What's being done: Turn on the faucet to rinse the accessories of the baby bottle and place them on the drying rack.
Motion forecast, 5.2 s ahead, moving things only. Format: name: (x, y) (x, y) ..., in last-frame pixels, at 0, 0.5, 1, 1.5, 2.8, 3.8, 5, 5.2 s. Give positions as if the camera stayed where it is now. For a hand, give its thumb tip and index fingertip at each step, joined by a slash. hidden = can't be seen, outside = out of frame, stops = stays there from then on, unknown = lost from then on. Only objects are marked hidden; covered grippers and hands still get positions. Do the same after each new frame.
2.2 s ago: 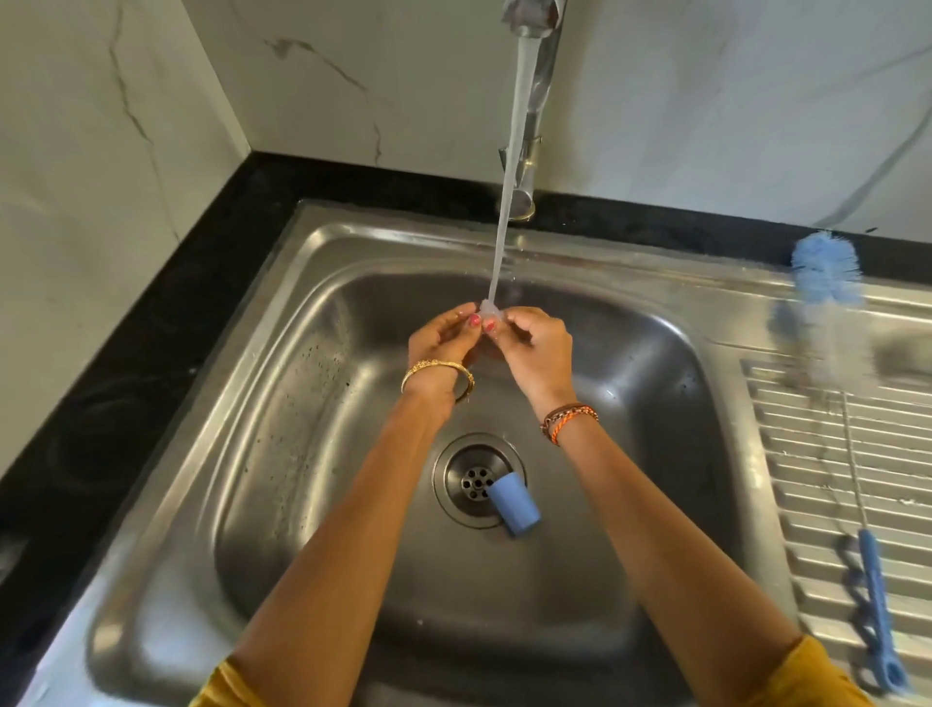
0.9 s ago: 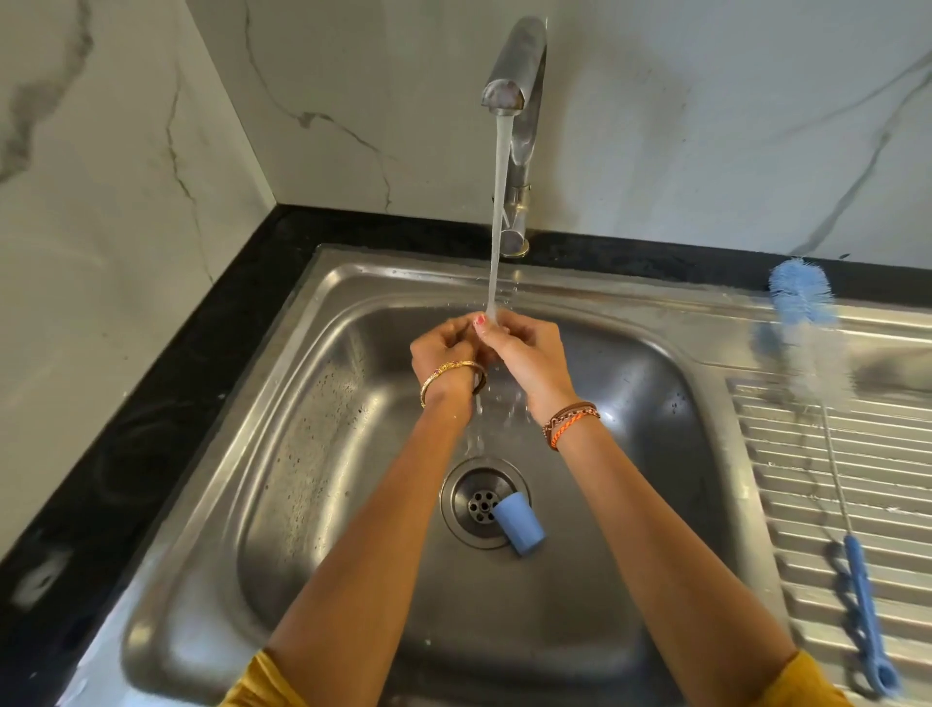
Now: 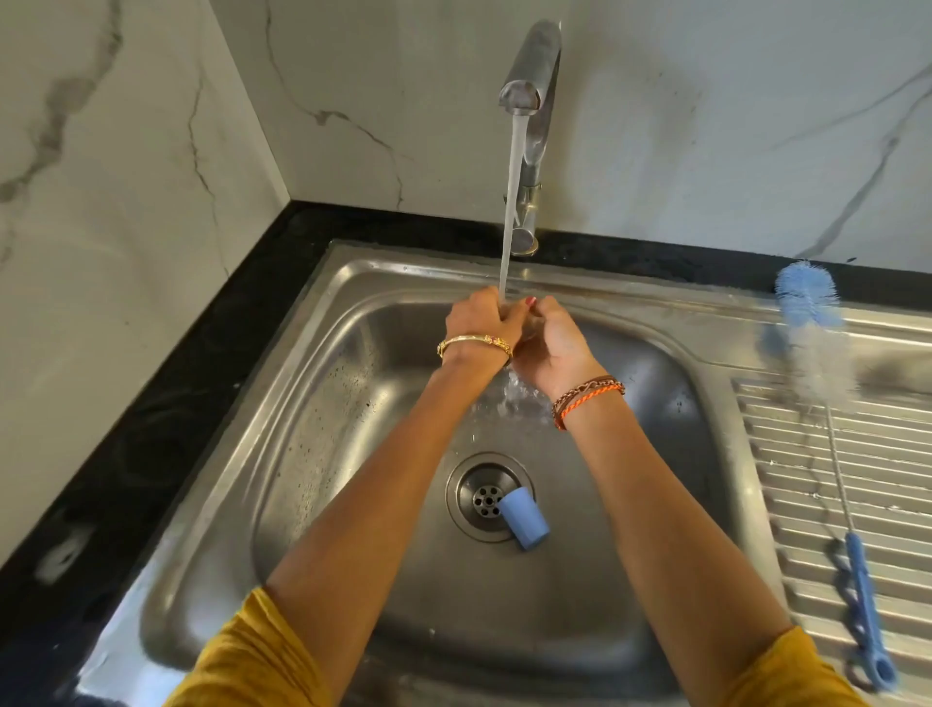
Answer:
clear silicone bottle nipple: hidden (498, 293) (507, 303) (517, 313) hidden outside outside outside
left hand: (523, 295)/(505, 315) (464, 312)/(473, 295) (491, 291)/(486, 310) (502, 329)/(522, 359) (501, 464)/(510, 456) outside (707, 567)/(710, 540) (527, 508)/(537, 489)
right hand: (520, 300)/(496, 302) (475, 303)/(481, 272) (507, 282)/(497, 307) (502, 325)/(506, 304) (603, 459)/(618, 457) outside (841, 632)/(821, 598) (625, 519)/(603, 501)

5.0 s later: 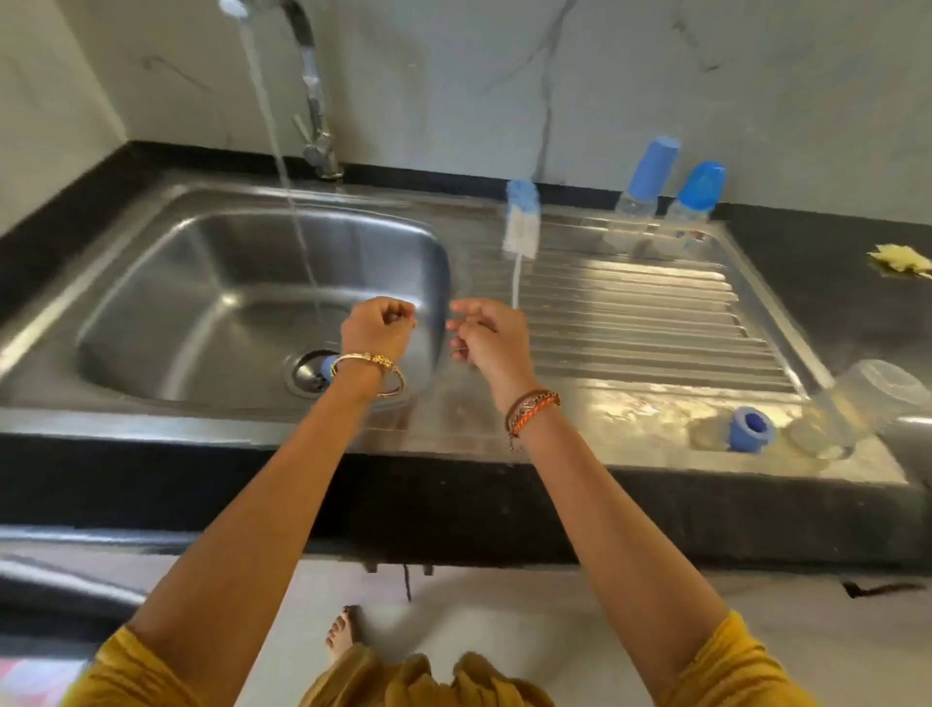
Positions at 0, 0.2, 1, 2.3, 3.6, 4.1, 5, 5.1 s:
wide blue bottle cap: (329, 367) (329, 367) (326, 329) (289, 225) (307, 210) (292, 214) (289, 211) (286, 208)
left hand: (403, 320)/(411, 309) (306, 323)/(319, 317) (284, 334)/(293, 333) (266, 212)/(277, 239) (295, 211)/(296, 199) (299, 224)/(290, 203) (278, 211)/(296, 216) (277, 200)/(296, 212)
right hand: (462, 330)/(448, 310) (364, 311)/(347, 298) (314, 339)/(332, 327) (297, 220)/(297, 234) (316, 232)/(313, 223) (292, 207)/(291, 209) (281, 209)/(275, 181) (280, 209)/(266, 174)

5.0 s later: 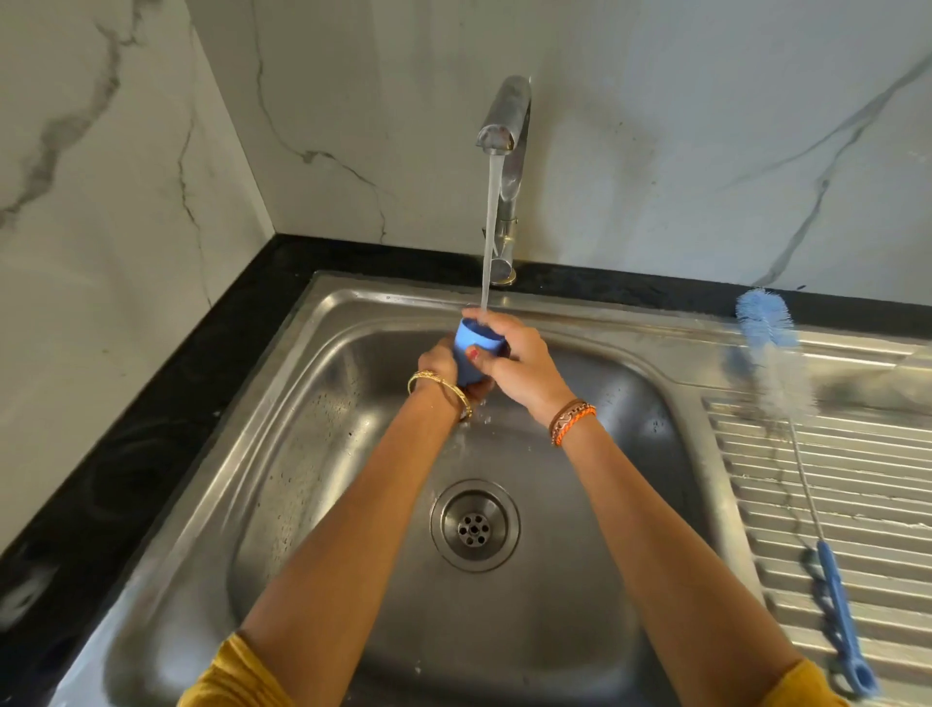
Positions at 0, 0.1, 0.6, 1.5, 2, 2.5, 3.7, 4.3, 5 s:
wide blue bottle cap: (476, 348) (475, 347) (489, 342) (464, 337) (492, 328) (484, 347) (527, 378) (529, 352) (569, 469)
left hand: (457, 341)/(477, 347) (458, 330)/(479, 343) (467, 329)/(478, 321) (465, 352)/(448, 325) (470, 333)/(491, 320) (477, 328)/(473, 306) (478, 425)/(489, 398) (476, 424)/(482, 415) (489, 485)/(487, 480)
right hand: (471, 350)/(463, 311) (472, 353)/(457, 308) (494, 303)/(479, 319) (464, 338)/(469, 319) (473, 344)/(492, 293) (470, 358)/(463, 336) (497, 390)/(518, 365) (514, 379)/(526, 354) (550, 488)/(577, 454)

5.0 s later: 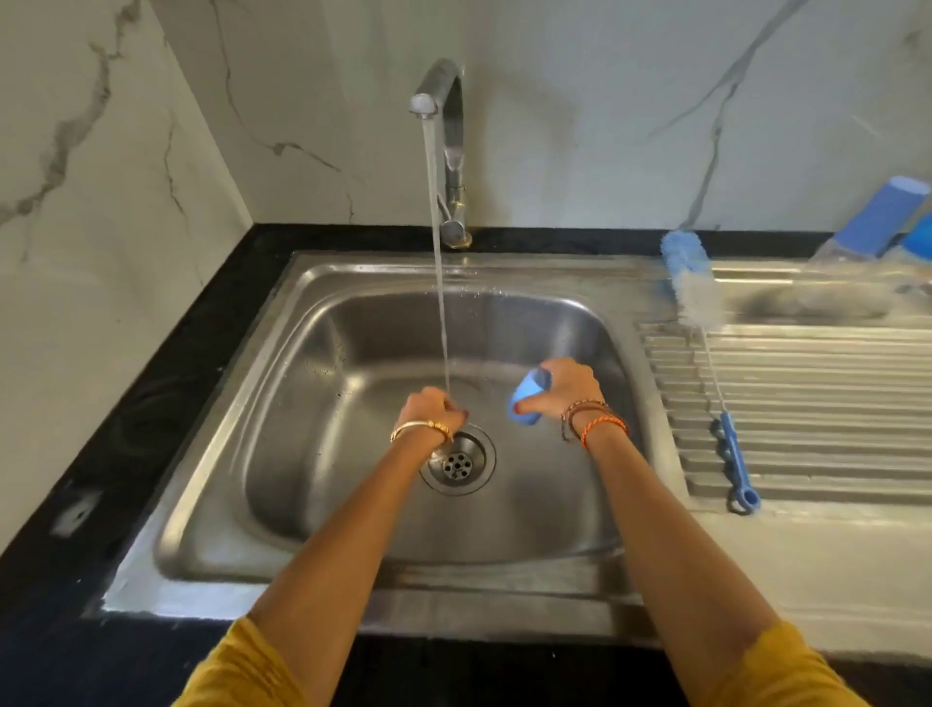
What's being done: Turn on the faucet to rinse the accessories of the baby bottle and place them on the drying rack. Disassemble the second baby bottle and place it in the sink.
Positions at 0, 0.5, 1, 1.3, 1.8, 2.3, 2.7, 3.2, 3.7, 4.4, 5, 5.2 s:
wide blue bottle cap: (530, 395) (726, 387) outside outside outside stops
left hand: (462, 413)/(461, 412) (635, 424)/(642, 416) outside/(920, 511) outside/(903, 514) (912, 537)/(879, 504) (675, 431)/(667, 415) (450, 400)/(448, 386) (422, 327)/(425, 313) (434, 329)/(435, 323) (494, 400)/(493, 390) (824, 294)/(786, 255) (870, 296)/(814, 254)
right hand: (513, 409)/(536, 382) (702, 384)/(748, 355) outside outside outside (766, 414)/(758, 392) (507, 374)/(499, 360) (445, 228)/(471, 251) (446, 207)/(456, 239) (525, 383)/(521, 359) (896, 238)/(903, 219) (924, 235)/outside

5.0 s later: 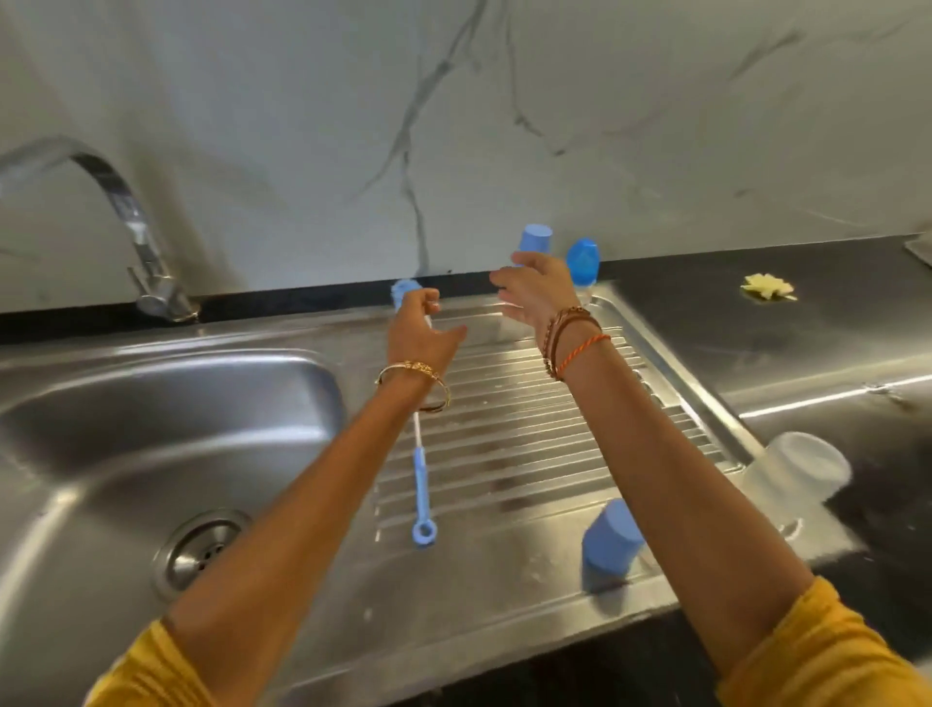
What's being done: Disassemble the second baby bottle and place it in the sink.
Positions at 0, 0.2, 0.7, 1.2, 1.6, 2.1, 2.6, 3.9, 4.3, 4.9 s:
slim clear baby bottle body: (518, 308) (518, 308) (516, 308) (516, 285) (452, 345) (273, 433) (228, 466) (158, 510) (158, 504) (155, 528)
slim blue bottle cap: (534, 241) (534, 241) (524, 246) (538, 212) (476, 273) (292, 398) (225, 433) (171, 494) (151, 523) (213, 543)
light blue bottle screw ring: (525, 279) (525, 279) (516, 278) (522, 252) (459, 314) (285, 413) (233, 446) (177, 497) (179, 504) (162, 498)
left hand: (464, 326)/(436, 296) (512, 321)/(475, 290) (533, 318)/(495, 283) (539, 297)/(502, 279) (479, 353)/(440, 331) (290, 457)/(265, 395) (243, 497)/(229, 433) (168, 547)/(186, 483) (152, 527)/(168, 476) (144, 565)/(138, 518)
right hand: (489, 275)/(505, 258) (533, 268)/(551, 251) (513, 244)/(527, 220) (520, 201)/(544, 180) (446, 263)/(483, 241) (283, 370)/(325, 377) (217, 408)/(259, 412) (198, 515)/(172, 468) (154, 494)/(205, 501) (251, 522)/(254, 496)

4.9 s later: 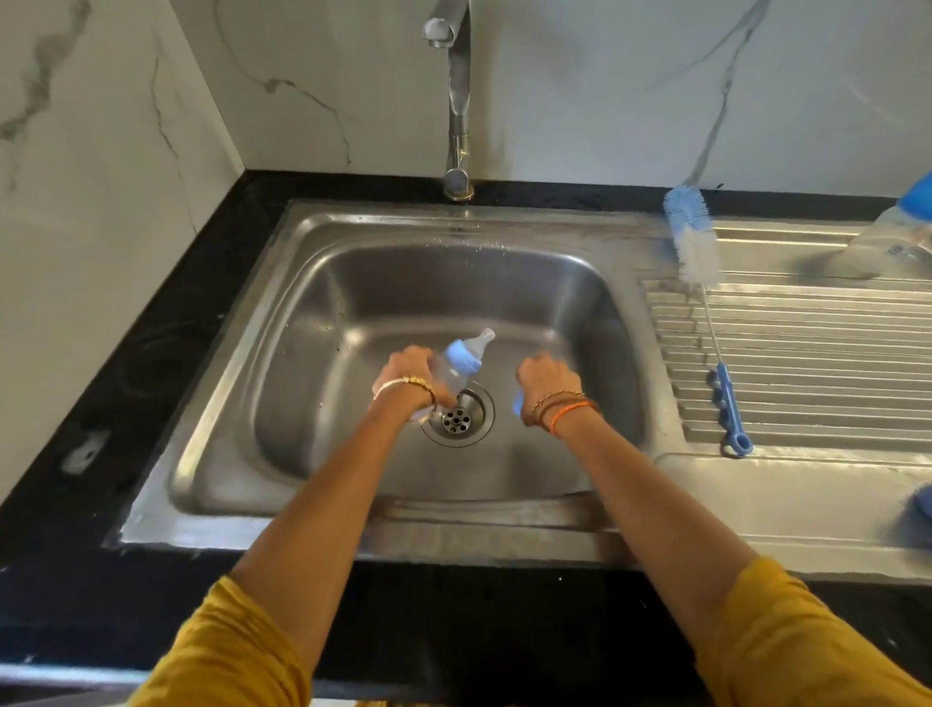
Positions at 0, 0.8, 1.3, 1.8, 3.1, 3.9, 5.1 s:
slim clear baby bottle body: (441, 380) (441, 354) (465, 369) (449, 371) (452, 372) (434, 385) (458, 427)
light blue bottle screw ring: (462, 357) (480, 349) (500, 369) (493, 353) (488, 361) (493, 365) (469, 339)
small clear bottle nipple: (481, 341) (501, 344) hidden hidden (514, 352) (511, 363) hidden
left hand: (453, 408)/(437, 369) (457, 387)/(453, 339) (465, 389)/(469, 342) (466, 394)/(458, 369) (463, 405)/(452, 361) (457, 396)/(419, 381) (457, 339)/(462, 349)
right hand: (529, 395)/(524, 374) (489, 333)/(496, 336) (484, 392)/(500, 383) (504, 365)/(477, 327) (502, 377)/(479, 341) (476, 356)/(481, 353) (475, 364)/(461, 328)

